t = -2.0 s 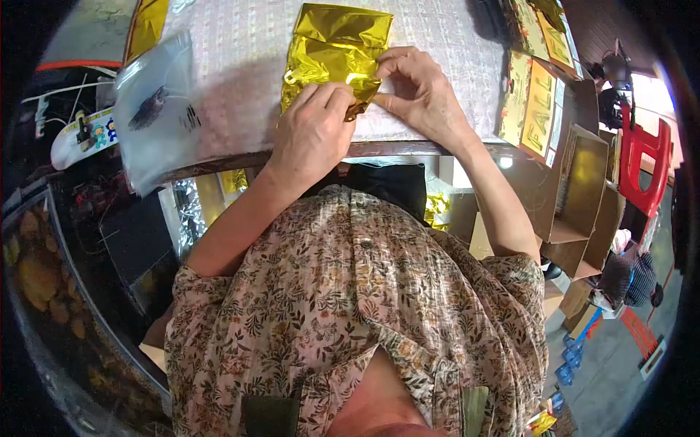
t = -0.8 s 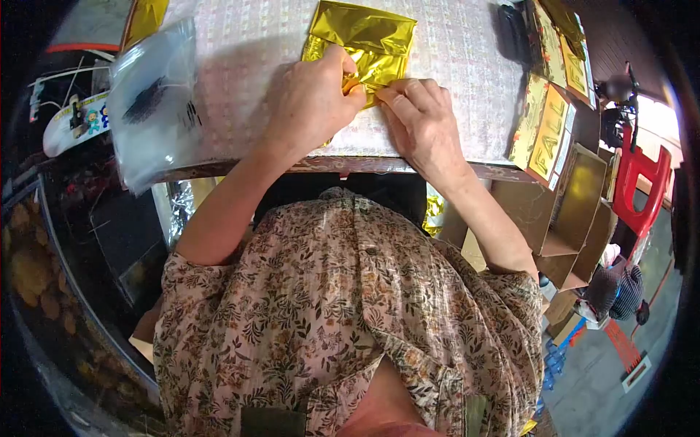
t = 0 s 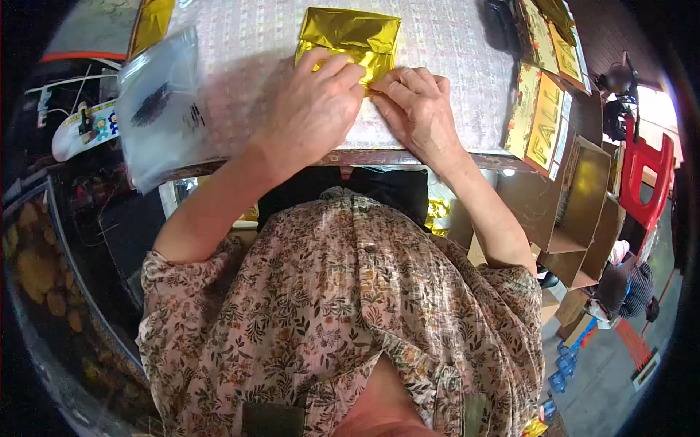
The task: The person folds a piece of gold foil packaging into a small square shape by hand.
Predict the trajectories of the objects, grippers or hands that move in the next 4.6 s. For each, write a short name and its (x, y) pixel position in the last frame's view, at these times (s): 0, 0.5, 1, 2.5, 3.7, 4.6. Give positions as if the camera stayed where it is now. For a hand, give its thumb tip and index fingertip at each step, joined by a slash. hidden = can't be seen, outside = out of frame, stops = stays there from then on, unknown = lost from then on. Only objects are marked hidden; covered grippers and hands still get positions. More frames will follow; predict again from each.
gold foil packaging: (349, 51) (341, 59) (336, 55) (334, 60) (346, 64) (332, 61)
left hand: (358, 102)/(347, 93) (356, 76)/(351, 75) (310, 95)/(288, 84) (314, 71)/(308, 24) (338, 63)/(330, 51) (321, 87)/(282, 31)
right hand: (380, 101)/(377, 87) (384, 93)/(390, 84) (384, 91)/(387, 85) (383, 98)/(386, 88) (387, 102)/(392, 98) unknown

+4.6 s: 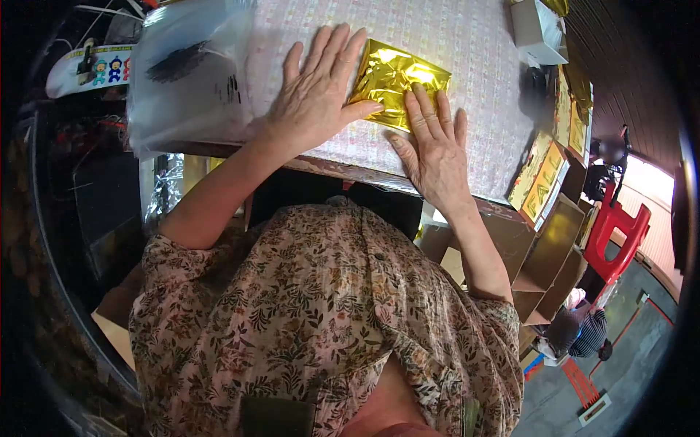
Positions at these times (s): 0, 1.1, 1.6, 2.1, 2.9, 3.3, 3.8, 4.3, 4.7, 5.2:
left hand: (377, 105)/(364, 37) (377, 110)/(402, 70) (370, 111)/(400, 71) (371, 108)/(403, 73) (372, 107)/(399, 71) (376, 93)/(393, 47) (374, 61)/(392, 37) (381, 110)/(412, 83) (379, 107)/(409, 79) (364, 117)/(367, 108)

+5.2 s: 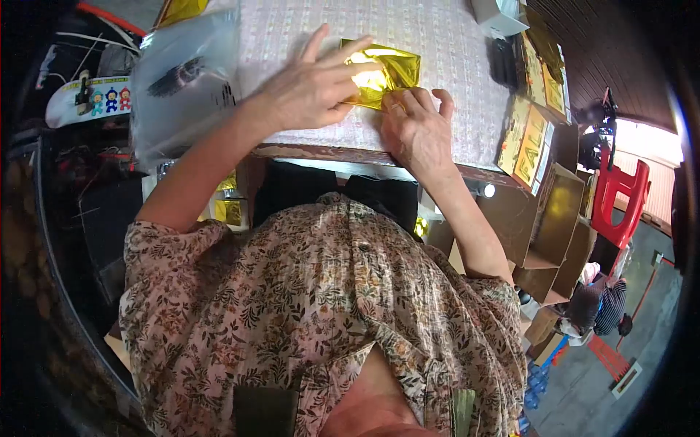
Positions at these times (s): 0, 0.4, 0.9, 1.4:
gold foil packaging: (378, 75) (381, 73) (375, 85) (384, 105)
left hand: (346, 103)/(347, 95) (359, 88)/(358, 90) (320, 48)/(344, 44) (365, 82)/(371, 74)
right hand: (388, 120)/(388, 102) (387, 112)/(392, 102) (409, 108)/(403, 111) (430, 89)/(423, 96)

